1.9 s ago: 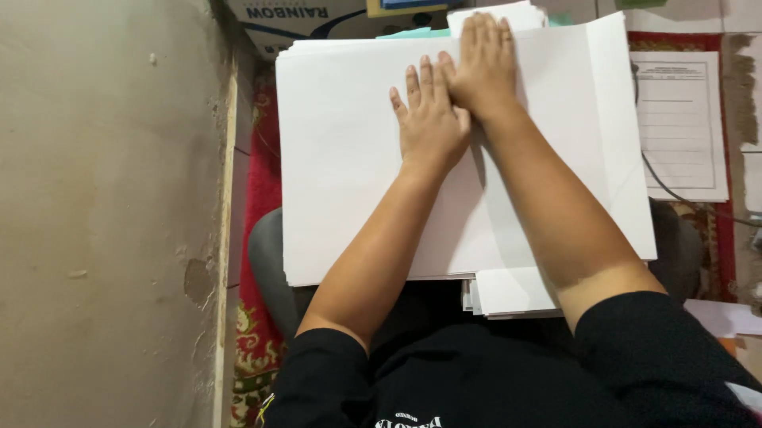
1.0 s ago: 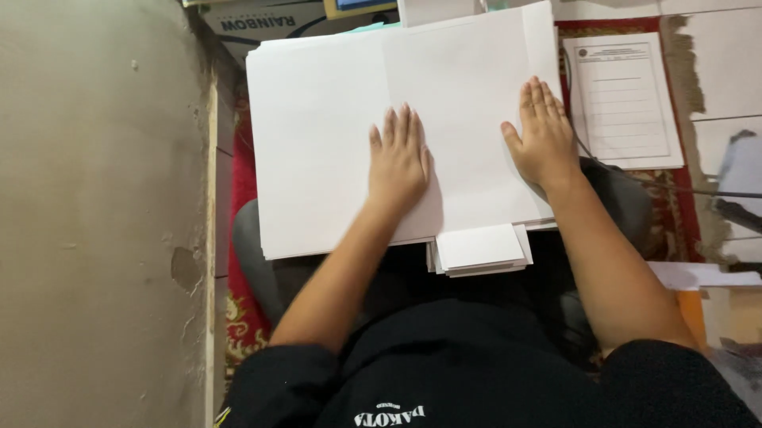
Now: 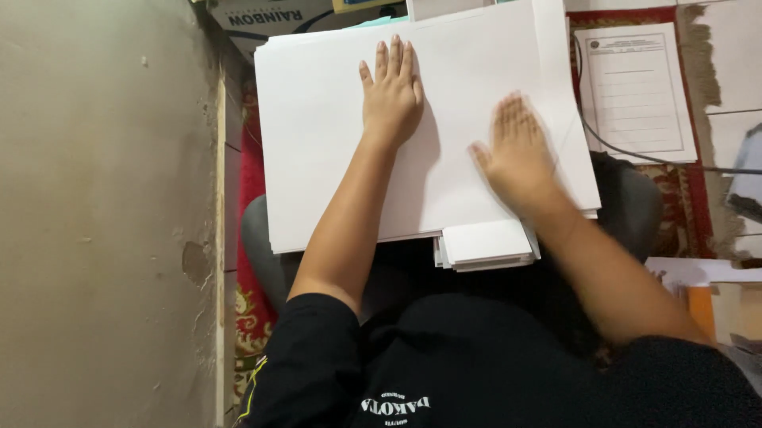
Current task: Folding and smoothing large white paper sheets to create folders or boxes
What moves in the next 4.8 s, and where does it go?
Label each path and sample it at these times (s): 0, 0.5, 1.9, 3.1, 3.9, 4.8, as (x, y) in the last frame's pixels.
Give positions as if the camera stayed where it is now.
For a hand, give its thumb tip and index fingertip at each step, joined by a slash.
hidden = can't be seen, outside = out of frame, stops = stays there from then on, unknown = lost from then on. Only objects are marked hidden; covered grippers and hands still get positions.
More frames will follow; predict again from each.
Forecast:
left hand: (415, 77)/(407, 43) (417, 78)/(411, 43) (410, 74)/(393, 39) (410, 93)/(401, 60) (418, 33)/(393, 6) (476, 82)/(468, 45)
right hand: (472, 143)/(502, 98) (499, 139)/(534, 95) (524, 139)/(539, 99) (497, 78)/(525, 37) (498, 77)/(526, 32) (654, 172)/(665, 146)

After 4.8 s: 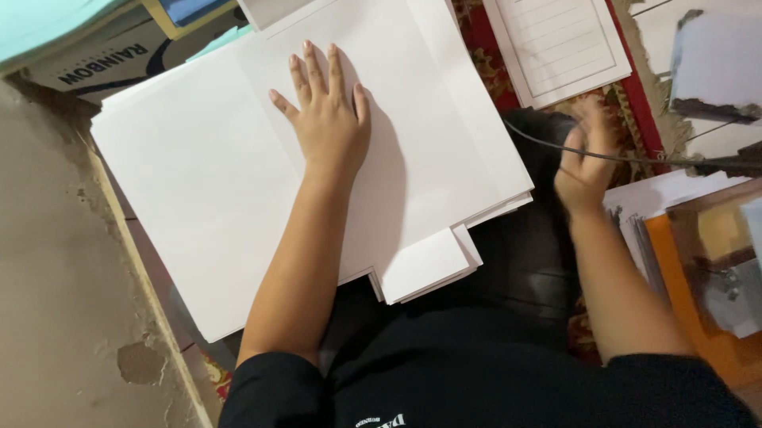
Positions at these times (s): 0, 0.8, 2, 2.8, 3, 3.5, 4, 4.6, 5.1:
white paper folder with printed cover: (555, 30) (555, 31) (361, 39) (379, 142) (378, 127) (368, 131) (363, 138) (356, 123) (293, 179)
left hand: (357, 88)/(331, 46) (350, 91)/(328, 45) (389, 47)/(366, 17) (311, 183)/(236, 138) (299, 182)/(274, 141) (309, 197)/(271, 145) (316, 197)/(276, 144) (290, 174)/(285, 142) outside
right hand: (579, 131)/(584, 99) (509, 83)/(527, 64) (656, 108)/(597, 72) (474, 149)/(474, 95) (475, 122)/(465, 85) (463, 120)/(454, 88) (446, 144)/(446, 98) (333, 207)/(331, 158) (305, 221)/(297, 189)

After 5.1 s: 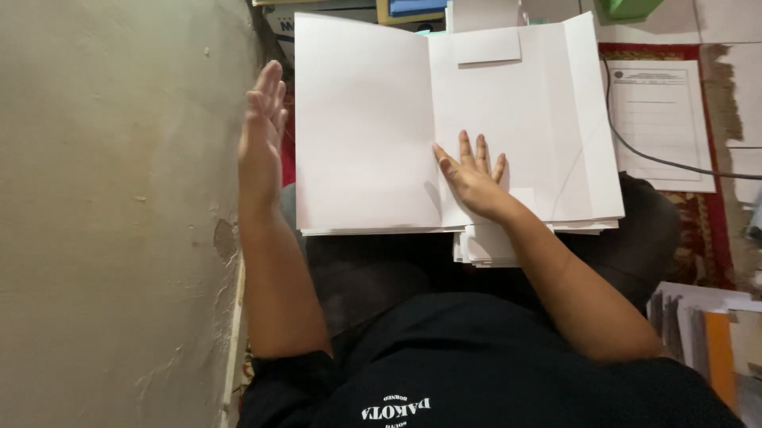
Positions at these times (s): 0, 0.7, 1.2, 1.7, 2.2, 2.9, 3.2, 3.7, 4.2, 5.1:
left hand: (246, 99)/(271, 64) (450, 107)/(446, 75) (451, 109)/(447, 77) (462, 116)/(461, 81) (461, 107)/(453, 73) (456, 105)/(447, 71) stops
right hand: (440, 160)/(433, 143) (447, 172)/(455, 142) (496, 156)/(532, 127) (539, 90)/(560, 56) (542, 94)/(555, 56) (533, 46)/(547, 13) (518, 94)/(530, 43) (513, 230)/(509, 151) (444, 218)/(460, 160) (469, 22)/(496, 1)

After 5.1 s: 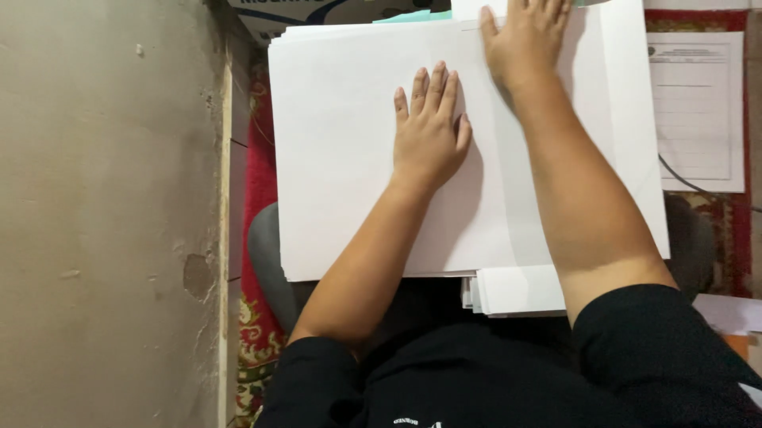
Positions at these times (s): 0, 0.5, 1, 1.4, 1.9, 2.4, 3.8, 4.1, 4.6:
white paper folder with printed cover: (464, 145) (471, 144) (465, 150) (463, 147) (463, 147) (463, 151) (460, 147) (459, 149) (446, 150)
left hand: (464, 120)/(453, 74) (464, 111)/(446, 67) (482, 181)/(469, 137) (466, 135)/(459, 93) (478, 96)/(464, 53) (463, 118)/(445, 81) (469, 125)/(443, 80) (475, 128)/(444, 83) (475, 84)/(444, 40)
right hand: (483, 7)/outside (504, 28)/outside (552, 100)/(597, 56) (552, 100)/(597, 56) (553, 99)/(597, 53) (446, 169)/(451, 110) (489, 263)/(486, 206) (527, 197)/(550, 137) unknown

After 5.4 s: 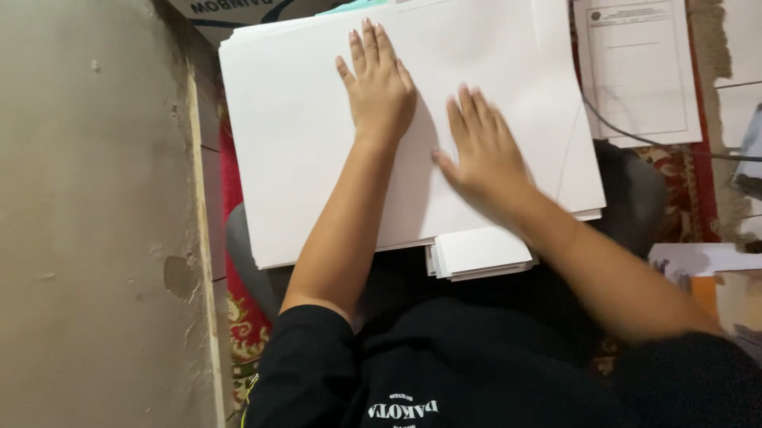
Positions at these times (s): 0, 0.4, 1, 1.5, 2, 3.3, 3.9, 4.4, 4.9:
white paper folder with printed cover: (637, 71) (637, 71) (637, 71) (637, 71) (637, 71) (645, 82) (630, 81) stops
left hand: (398, 64)/(377, 25) (401, 65)/(377, 27) (397, 66)/(375, 30) (398, 64)/(379, 26) (550, 77)/(557, 38) (538, 84)/(550, 38) stops
right hand: (438, 152)/(455, 96) (472, 99)/(514, 46) outside (510, 103)/(547, 55) (616, 189)/(620, 157) (592, 113)/(598, 101) (557, 98)/(590, 86) (558, 104)/(587, 88) (552, 95)/(583, 89)

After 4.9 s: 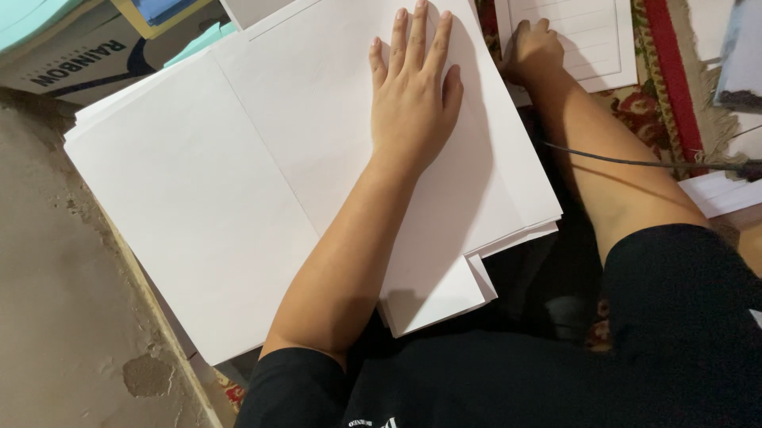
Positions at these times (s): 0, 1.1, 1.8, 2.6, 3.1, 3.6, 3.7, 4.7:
white paper folder with printed cover: (569, 24) (593, 27) (580, 43) (560, 38) outside (378, 117) (297, 177) (285, 213)
left hand: (451, 72)/(446, 17) (451, 71)/(446, 17) (457, 65)/(453, 10) (456, 66)/(453, 10) (485, 17)/outside (120, 87)/(71, 22) (36, 172)/outside (175, 277)/(141, 249)
right hand: (489, 51)/(524, 34) (536, 47)/(543, 40) (606, 50)/(680, 38) (606, 59)/(657, 47) (526, 27)/(551, 83) outside (720, 137)/(706, 149) (451, 178)/(450, 132)

